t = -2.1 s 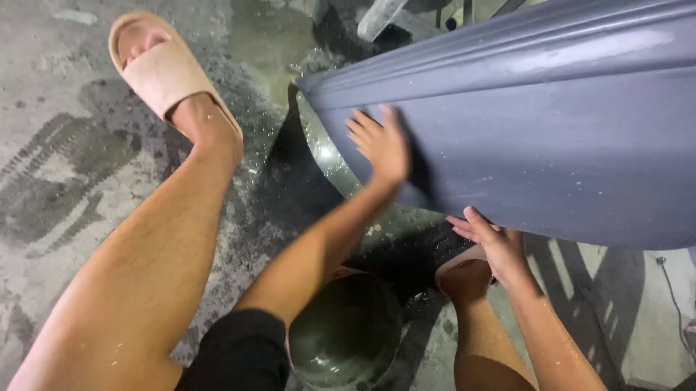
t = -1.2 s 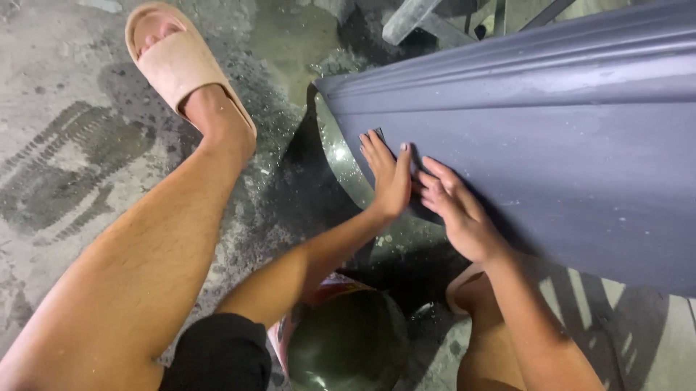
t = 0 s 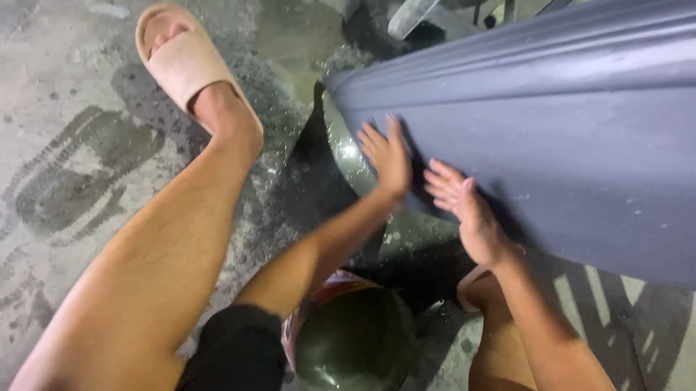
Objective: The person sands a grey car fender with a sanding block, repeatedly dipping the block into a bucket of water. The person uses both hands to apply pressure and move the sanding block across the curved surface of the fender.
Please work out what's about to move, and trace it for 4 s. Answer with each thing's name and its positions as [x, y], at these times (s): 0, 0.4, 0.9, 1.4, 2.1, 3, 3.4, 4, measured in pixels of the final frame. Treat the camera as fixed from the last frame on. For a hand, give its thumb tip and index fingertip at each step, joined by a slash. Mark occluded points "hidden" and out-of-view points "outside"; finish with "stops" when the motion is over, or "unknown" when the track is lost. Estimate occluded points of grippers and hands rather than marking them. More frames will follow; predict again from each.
black sanding block: [381, 141] [400, 141] [411, 134] [414, 137] [444, 141] [439, 136] [585, 133] outside
left hand: [391, 119]/[364, 125] [431, 142]/[389, 112] [437, 195]/[429, 133] [416, 189]/[437, 150] [444, 199]/[467, 155] [451, 200]/[472, 151] [582, 223]/[650, 173] outside
right hand: [473, 175]/[433, 156] [467, 208]/[445, 188] [484, 261]/[459, 251] [490, 259]/[467, 255] [477, 273]/[457, 259] [476, 276]/[455, 270] [459, 276]/[454, 258] [462, 271]/[450, 254]

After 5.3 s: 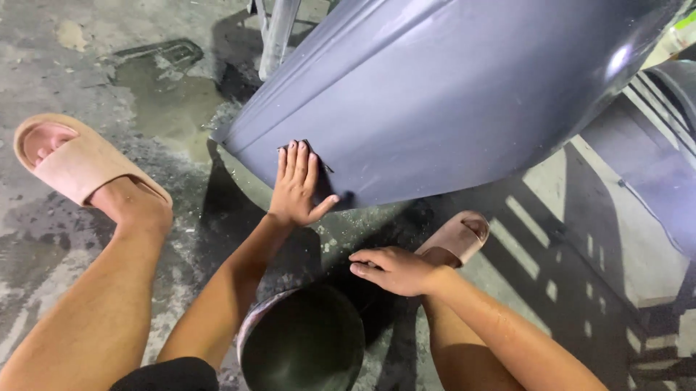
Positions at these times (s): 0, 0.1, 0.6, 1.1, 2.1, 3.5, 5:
black sanding block: [304, 161] [309, 144] [368, 124] [472, 89] [437, 120] [427, 132] [464, 149]
left hand: [340, 199]/[315, 152] [360, 190]/[322, 134] [536, 118]/[561, 21] [485, 181]/[521, 92] [442, 190]/[488, 126] [419, 195]/[465, 144] [443, 210]/[500, 161]
right hand: [358, 269]/[353, 263] [360, 268]/[356, 261] [357, 276]/[352, 264] [367, 284]/[360, 275] [393, 289]/[374, 272] [370, 326]/[359, 306] [368, 314]/[358, 291]

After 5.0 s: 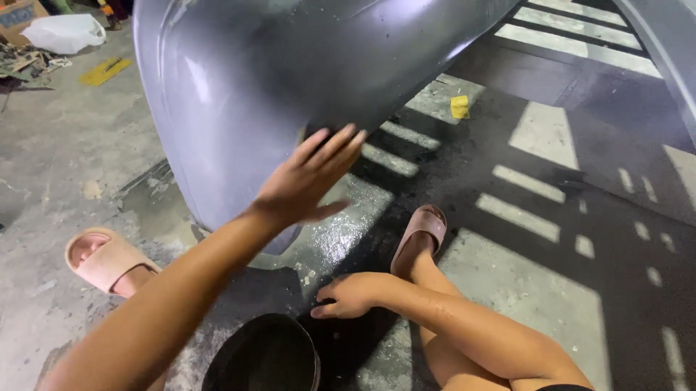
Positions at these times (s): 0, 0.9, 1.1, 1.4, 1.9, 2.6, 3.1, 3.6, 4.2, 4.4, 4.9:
black sanding block: [329, 149] [304, 151] [282, 159] [291, 146] [321, 131] [285, 159] [306, 113] [343, 72] [336, 82] [324, 137] [328, 142]
left hand: [348, 204]/[361, 145] [322, 195]/[334, 140] [303, 201]/[311, 154] [313, 190]/[319, 135] [339, 190]/[350, 126] [305, 208]/[312, 151] [310, 157]/[327, 100] [304, 87]/[341, 47] [350, 133]/[372, 80] [341, 187]/[353, 136] [344, 198]/[353, 146]
right hand: [312, 314]/[322, 299] [338, 239]/[336, 248] [349, 190]/[353, 171] [339, 174]/[350, 131] [320, 186]/[343, 134] [262, 233]/[286, 157] [274, 176]/[311, 104] [320, 117]/[353, 57] [319, 141]/[356, 79] [296, 209]/[341, 135] [303, 221]/[343, 140]

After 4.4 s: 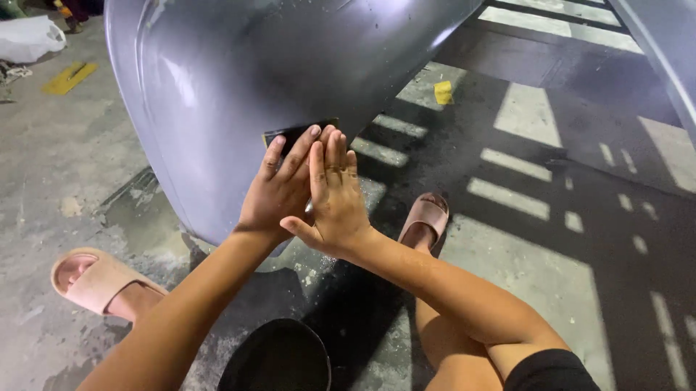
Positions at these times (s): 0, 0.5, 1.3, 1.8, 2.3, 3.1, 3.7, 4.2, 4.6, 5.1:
black sanding block: [301, 142] [306, 147] [338, 121] [322, 103] [301, 105] [329, 58] [345, 97] [349, 104] [260, 185] [269, 222]
left hand: [323, 192]/[332, 139] [327, 202]/[332, 149] [358, 170]/[363, 122] [344, 154]/[348, 105] [329, 146]/[334, 86] [326, 133]/[337, 71] [349, 156]/[365, 108] [349, 153]/[366, 113] [280, 206]/[292, 189] [272, 222]/[275, 212]
right hand: [279, 221]/[320, 139] [288, 233]/[322, 145] [329, 162]/[353, 101] [301, 147]/[335, 82] [274, 149]/[315, 75] [313, 89]/[332, 38] [314, 141]/[349, 84] [324, 140]/[354, 93] [297, 237]/[304, 176] [278, 238]/[281, 201]

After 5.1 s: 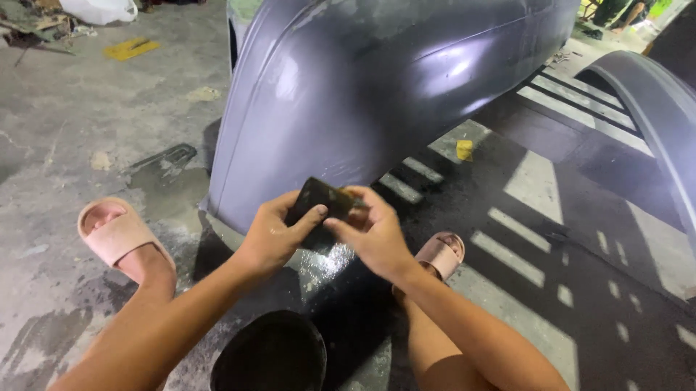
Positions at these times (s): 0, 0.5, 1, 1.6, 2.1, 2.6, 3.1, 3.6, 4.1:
black sanding block: [324, 206] [386, 170] [347, 130] [306, 201] [300, 185] [359, 145] [362, 134] [324, 191] [305, 189]
left hand: [329, 207]/[330, 199] [277, 212]/[289, 184] [210, 105]/[201, 87] [235, 143]/[209, 110] [257, 176]/[247, 200] [256, 217]/[245, 218] [269, 229]/[269, 224] [265, 199]/[269, 201] [262, 207]/[268, 210]
right hand: [328, 223]/[336, 191] [390, 179]/[402, 161] [337, 156]/[329, 125] [305, 209]/[294, 186] [296, 210]/[289, 174] [322, 181]/[349, 128] [324, 182]/[337, 132] [322, 209]/[303, 181] [305, 219]/[287, 188]

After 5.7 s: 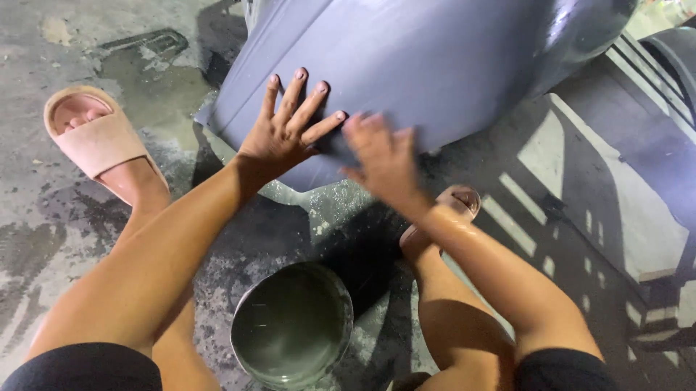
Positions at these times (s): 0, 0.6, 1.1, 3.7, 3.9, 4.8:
black sanding block: [372, 134] [357, 148] [446, 122] [345, 149] [296, 159] [298, 169]
left hand: [327, 133]/[342, 117] [311, 145]/[313, 79] [311, 138]/[315, 75] [358, 137]/[319, 140] [281, 144]/[264, 155] [282, 150]/[281, 173]
right hand: [343, 163]/[358, 115] [333, 172]/[341, 126] [384, 164]/[409, 113] [437, 129]/[408, 132] [438, 137]/[407, 124] [439, 144]/[410, 127]

